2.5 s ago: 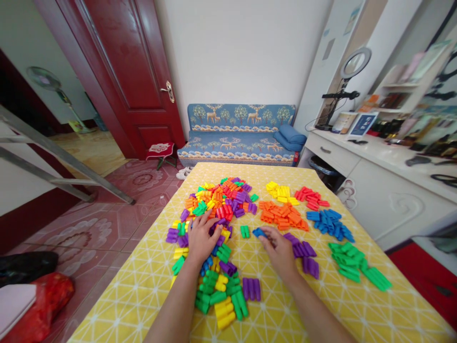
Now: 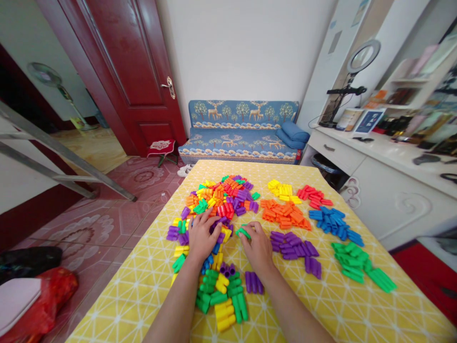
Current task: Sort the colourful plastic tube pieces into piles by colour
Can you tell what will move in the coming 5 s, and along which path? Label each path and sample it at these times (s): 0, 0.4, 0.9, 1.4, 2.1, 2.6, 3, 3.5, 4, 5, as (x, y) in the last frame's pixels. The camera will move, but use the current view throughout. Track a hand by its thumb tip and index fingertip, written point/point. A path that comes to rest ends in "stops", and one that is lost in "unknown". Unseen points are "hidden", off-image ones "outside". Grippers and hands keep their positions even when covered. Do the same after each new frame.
green tube piece: (243, 232) (242, 233) (242, 239) (242, 237) (240, 238) (237, 235) (239, 237) (240, 238) (242, 240) (260, 236)
right hand: (242, 233)/(239, 229) (240, 234)/(238, 231) (237, 240)/(234, 233) (238, 238)/(235, 233) (237, 240)/(232, 233) (238, 239)/(235, 227) (236, 242)/(235, 224) (239, 243)/(233, 227) (241, 243)/(234, 226) (253, 236)/(253, 228)

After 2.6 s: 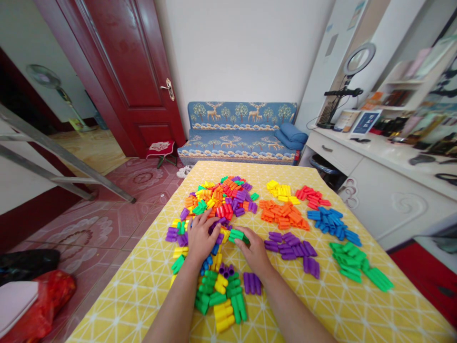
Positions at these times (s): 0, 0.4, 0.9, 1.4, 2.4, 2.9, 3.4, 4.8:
green tube piece: (236, 235) (238, 238) (239, 239) (241, 241) (259, 237) (357, 256) stops
purple triple tube piece: (252, 283) (252, 283) (252, 283) (252, 283) (252, 283) (252, 283) (252, 283) (260, 273)
right hand: (237, 240)/(234, 228) (235, 242)/(234, 225) (238, 244)/(232, 228) (240, 244)/(233, 227) (252, 236)/(251, 229) (348, 249)/(353, 245) (347, 248)/(347, 244) (258, 276)/(252, 264)

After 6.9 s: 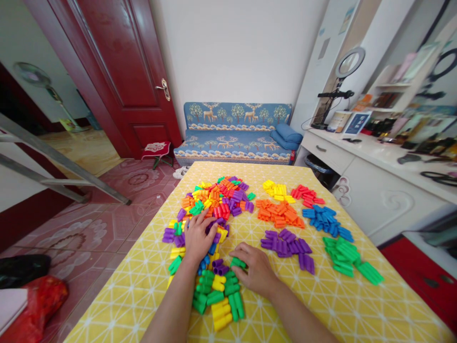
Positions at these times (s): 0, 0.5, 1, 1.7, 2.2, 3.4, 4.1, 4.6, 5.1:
green tube piece: (239, 264) (240, 261) (261, 239) (332, 245) hidden hidden hidden hidden hidden
left hand: (216, 224)/(217, 220) (215, 224)/(216, 220) (216, 224)/(217, 220) (216, 224)/(217, 220) (216, 224)/(217, 220) (219, 226)/(218, 218) (228, 226)/(230, 221) (226, 226)/(227, 222) (229, 227)/(231, 219)
right hand: (234, 269)/(228, 257) (237, 266)/(230, 255) (258, 242)/(257, 233) (330, 243)/(330, 239) (290, 252)/(285, 245) (237, 226)/(239, 211) (240, 239)/(234, 226) (243, 242)/(235, 235) (241, 239)/(237, 224)

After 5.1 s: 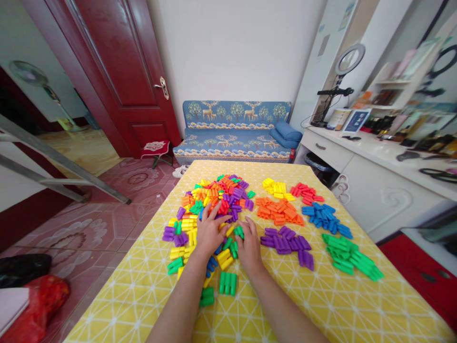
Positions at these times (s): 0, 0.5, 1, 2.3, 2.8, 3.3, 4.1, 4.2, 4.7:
green tube piece: (239, 232) (238, 232) (251, 227) (320, 242) stops
green tube piece: hidden (236, 252) (236, 252) (236, 252) (237, 248) (306, 226) (330, 239) (324, 237) hidden
right hand: (241, 237)/(236, 222) (239, 237)/(235, 223) (252, 230)/(249, 220) (243, 255)/(239, 237) (241, 252)/(237, 244) (308, 228)/(309, 223) (329, 236)/(329, 233) (318, 234)/(316, 230) (238, 255)/(230, 240)

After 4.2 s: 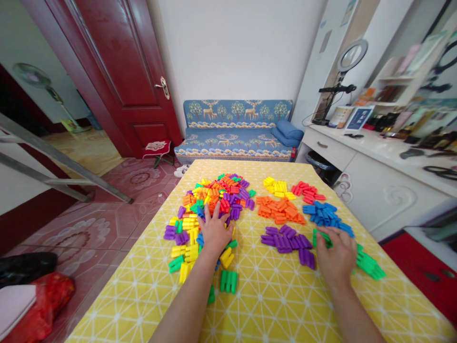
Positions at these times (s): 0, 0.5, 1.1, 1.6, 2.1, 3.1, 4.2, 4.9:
green tube piece: (232, 244) (232, 244) (233, 249) (268, 228) (286, 232) (338, 244) hidden hidden
right hand: (319, 233)/(317, 229) (239, 254)/(230, 238) (238, 257)/(229, 242) (268, 236)/(269, 226) (286, 235)/(288, 233) (334, 239)/(338, 237) (239, 219)/(234, 203) (234, 214)/(232, 217)

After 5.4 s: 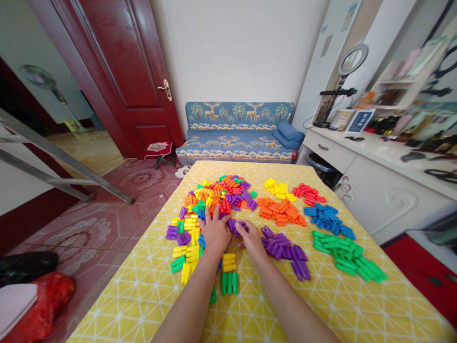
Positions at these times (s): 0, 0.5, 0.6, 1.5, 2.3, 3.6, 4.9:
purple tube piece: (236, 226) (241, 228) (247, 226) (305, 234) hidden hidden hidden
right hand: (236, 224)/(236, 223) (238, 230)/(238, 228) (244, 228)/(245, 225) (302, 227)/(303, 224) (261, 256)/(248, 258) (232, 266)/(228, 264) unknown

